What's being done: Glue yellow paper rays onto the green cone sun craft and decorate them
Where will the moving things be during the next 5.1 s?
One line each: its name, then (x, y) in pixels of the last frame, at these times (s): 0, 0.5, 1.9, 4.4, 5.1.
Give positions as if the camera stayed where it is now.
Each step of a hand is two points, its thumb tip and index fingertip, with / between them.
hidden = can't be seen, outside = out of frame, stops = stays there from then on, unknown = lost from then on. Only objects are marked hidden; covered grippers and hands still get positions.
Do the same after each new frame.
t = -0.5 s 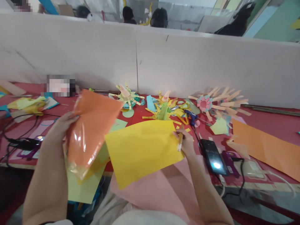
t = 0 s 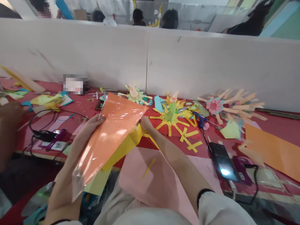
yellow paper sheet: (129, 144) (103, 142) stops
clear plastic pack of orange paper: (112, 137) (123, 140) (147, 154) (102, 138) (104, 139)
orange paper sheet: hidden hidden hidden (185, 136) (168, 137)
small yellow and white craft knife: hidden hidden (179, 147) (226, 148) (189, 136)
left hand: (109, 119)/(109, 116) (117, 120)/(117, 117) (145, 133)/(145, 130) (94, 126)/(87, 121) (148, 125)/(150, 126)

